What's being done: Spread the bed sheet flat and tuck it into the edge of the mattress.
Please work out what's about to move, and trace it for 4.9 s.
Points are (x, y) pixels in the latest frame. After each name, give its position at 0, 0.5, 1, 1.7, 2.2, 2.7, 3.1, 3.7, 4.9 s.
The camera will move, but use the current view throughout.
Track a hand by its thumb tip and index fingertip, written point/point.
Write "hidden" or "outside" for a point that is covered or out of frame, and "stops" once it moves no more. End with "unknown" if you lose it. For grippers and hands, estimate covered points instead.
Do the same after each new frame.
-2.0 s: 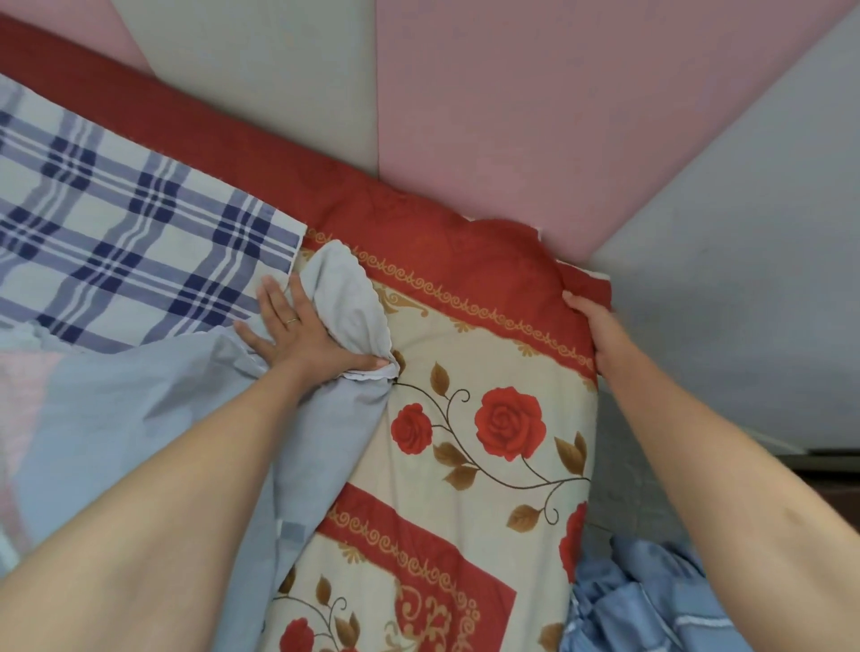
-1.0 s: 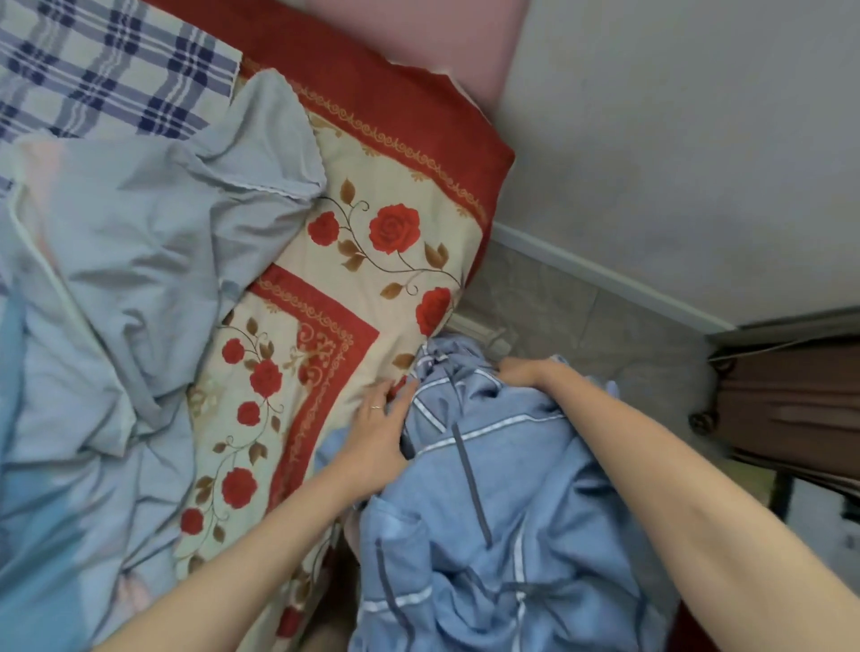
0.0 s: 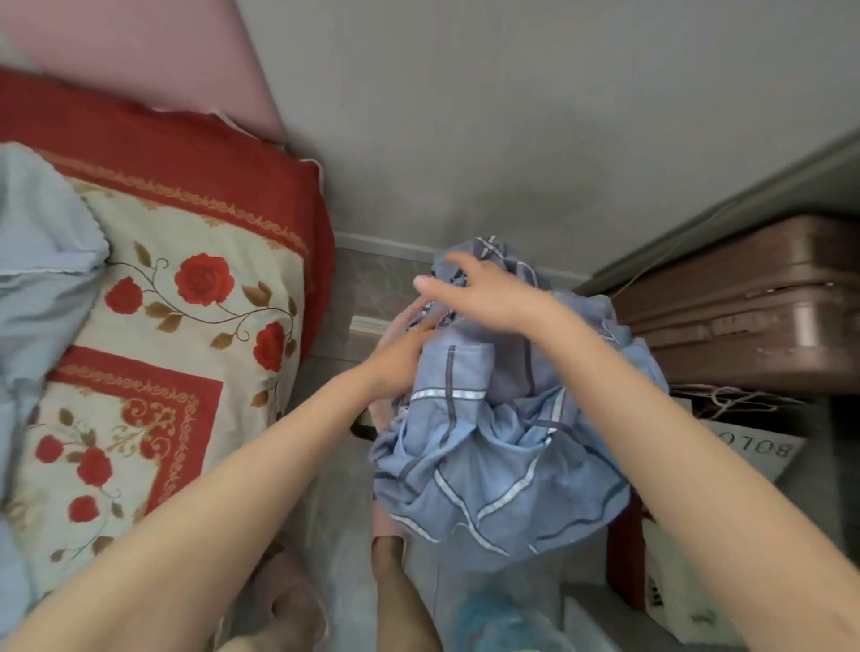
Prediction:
rose-patterned sheet on thin mattress: (161, 336) (161, 336) (165, 363) (150, 393) (154, 402) (8, 322) (19, 331) (114, 373) (164, 395)
blue grid-patterned fitted sheet: (511, 423) (550, 394) (489, 349) stops
black-legged stool with pink cushion: (390, 390) (380, 414) (365, 394) stops
left hand: (443, 344)/(449, 303) (254, 397)/(273, 385) (243, 383)/(232, 345) (244, 395)/(237, 360) (158, 401)/(220, 401) outside outside (68, 434)/(89, 392) (179, 399)/(239, 387)
right hand: (417, 281)/(448, 265) (361, 350)/(382, 339) (293, 300)/(304, 317) (305, 336)/(316, 336) (232, 249)/(278, 255) outside outside (245, 123)/(216, 148) (271, 144)/(285, 145)

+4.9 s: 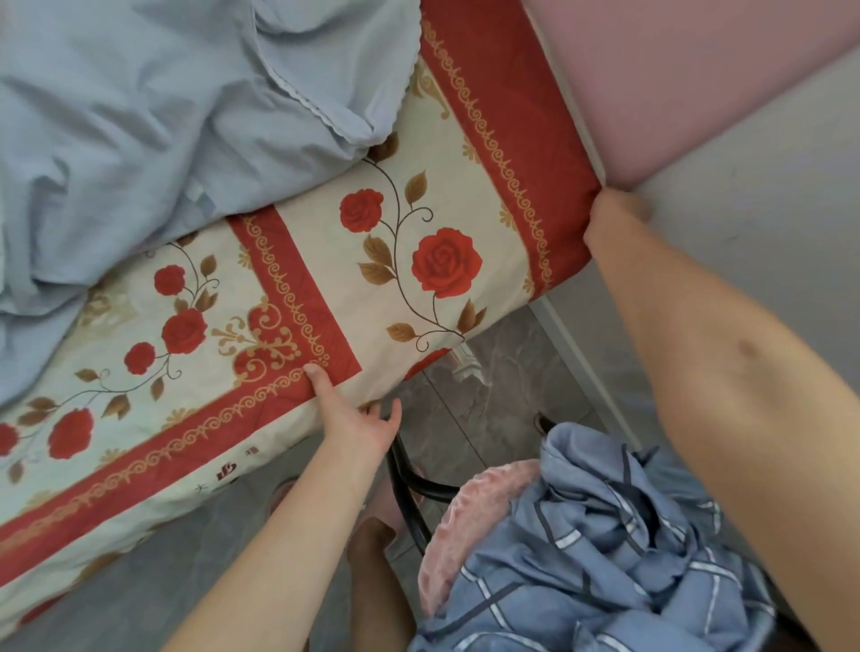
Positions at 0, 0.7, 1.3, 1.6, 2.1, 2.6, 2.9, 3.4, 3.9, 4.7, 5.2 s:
rose-patterned sheet on thin mattress: (296, 309) (298, 276) (227, 365) outside outside outside outside outside outside outside outside
left hand: (313, 350)/(361, 373) (395, 363)/(284, 276) (103, 519)/(46, 571) outside outside outside outside outside outside outside outside
right hand: (603, 191)/(606, 198) (528, 141)/(573, 134) (300, 394)/(352, 397) (155, 499)/(124, 496) outside (28, 625)/(2, 640) (8, 607)/(31, 589) outside outside outside outside

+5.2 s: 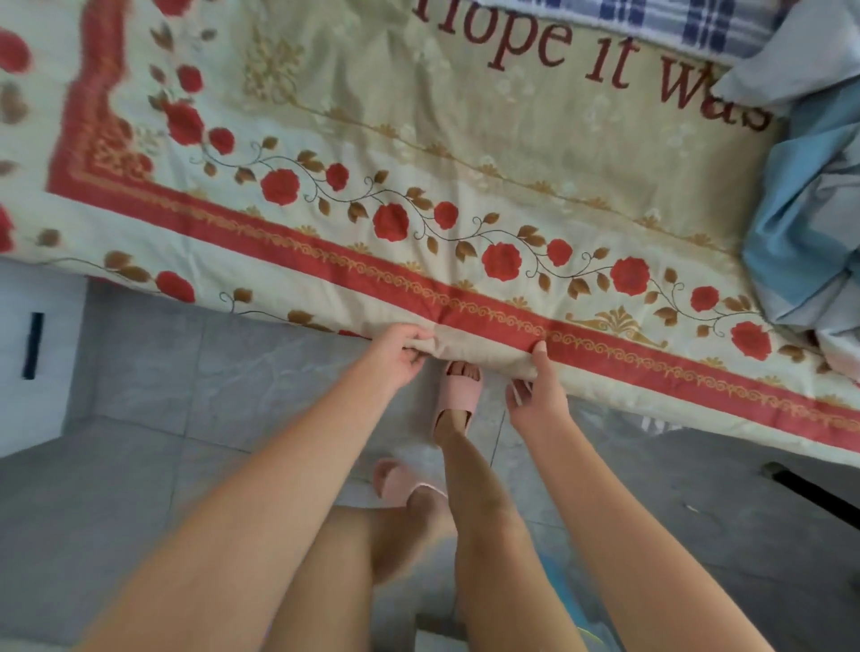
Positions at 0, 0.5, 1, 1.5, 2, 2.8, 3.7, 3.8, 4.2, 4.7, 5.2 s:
rose-patterned sheet on thin mattress: (430, 202) (380, 194) (346, 168) (338, 157) (298, 144) (302, 121) (318, 125) (314, 123) (302, 116) (285, 107) (285, 128)
left hand: (427, 344)/(427, 332) (218, 238)/(228, 258) (144, 229)/(135, 238) (35, 224)/(40, 234) outside outside outside outside outside outside outside
right hand: (528, 337)/(523, 359) (391, 306)/(398, 321) (273, 289)/(287, 281) (191, 266)/(220, 289) (38, 234)/(52, 247) (86, 206)/(75, 206) (69, 152)/(44, 92) (79, 170)/(62, 98) (89, 179)/(68, 102) (73, 158)/(59, 105) (97, 63)/(100, 21)

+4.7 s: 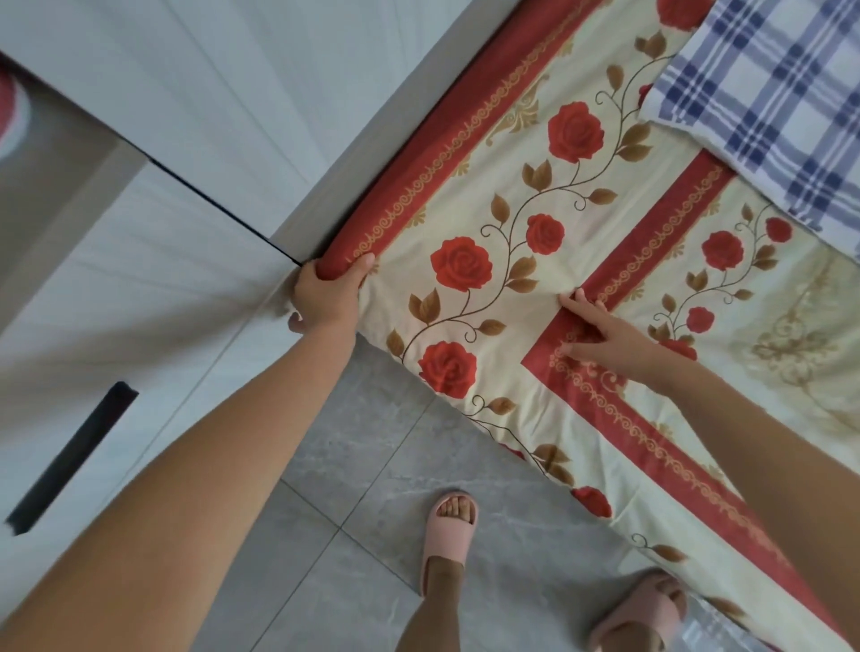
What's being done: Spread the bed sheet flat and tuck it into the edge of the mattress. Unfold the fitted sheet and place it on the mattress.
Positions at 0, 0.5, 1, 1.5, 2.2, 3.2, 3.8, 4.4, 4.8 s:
rose-patterned sheet on thin mattress: (632, 296) (609, 309) hidden hidden hidden hidden hidden hidden hidden
left hand: (372, 251)/(339, 263) (360, 256)/(331, 274) (501, 372)/(521, 323) (711, 496)/(708, 425) outside unknown
right hand: (562, 350)/(558, 292) (661, 302)/(672, 264) (483, 499)/(457, 484) outside outside unknown

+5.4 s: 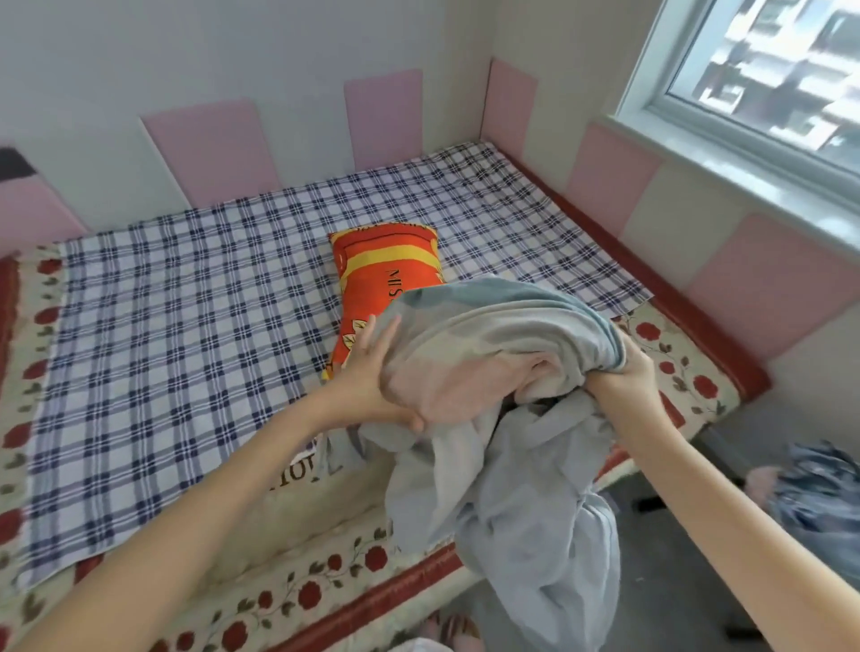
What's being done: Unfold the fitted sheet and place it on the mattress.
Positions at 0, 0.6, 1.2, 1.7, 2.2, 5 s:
pale gray, blue and pink sheet: (497, 417) (686, 461) (841, 464) (819, 470) (807, 448) outside
blue grid-patterned fitted sheet: (820, 504) (820, 504) (820, 504) outside outside (418, 319)
left hand: (431, 436)/(406, 316) (761, 448)/(696, 431) (809, 443)/(817, 450) (812, 479)/(810, 473) (799, 449)/(784, 447) outside
right hand: (569, 366)/(572, 332) (724, 459)/(760, 416) (842, 499)/(821, 449) (843, 568)/outside outside outside

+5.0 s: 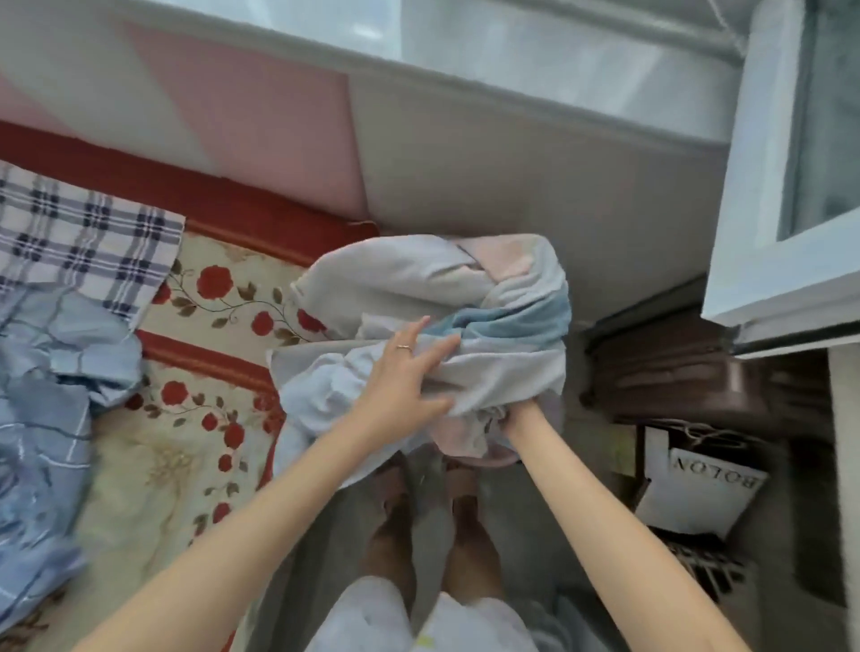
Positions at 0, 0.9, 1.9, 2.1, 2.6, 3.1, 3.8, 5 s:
pale gray, blue and pink sheet: (430, 343) (473, 380) (354, 475) (354, 475) (354, 475) hidden hidden hidden
blue grid-patterned fitted sheet: (47, 430) (47, 430) (47, 430) (47, 430) outside outside hidden hidden
left hand: (456, 396)/(462, 331) (446, 425)/(470, 411) outside outside outside outside unknown
right hand: (496, 380)/(487, 366) (509, 427)/(493, 387) (175, 610)/(190, 590) outside (40, 610)/(44, 607) outside unknown

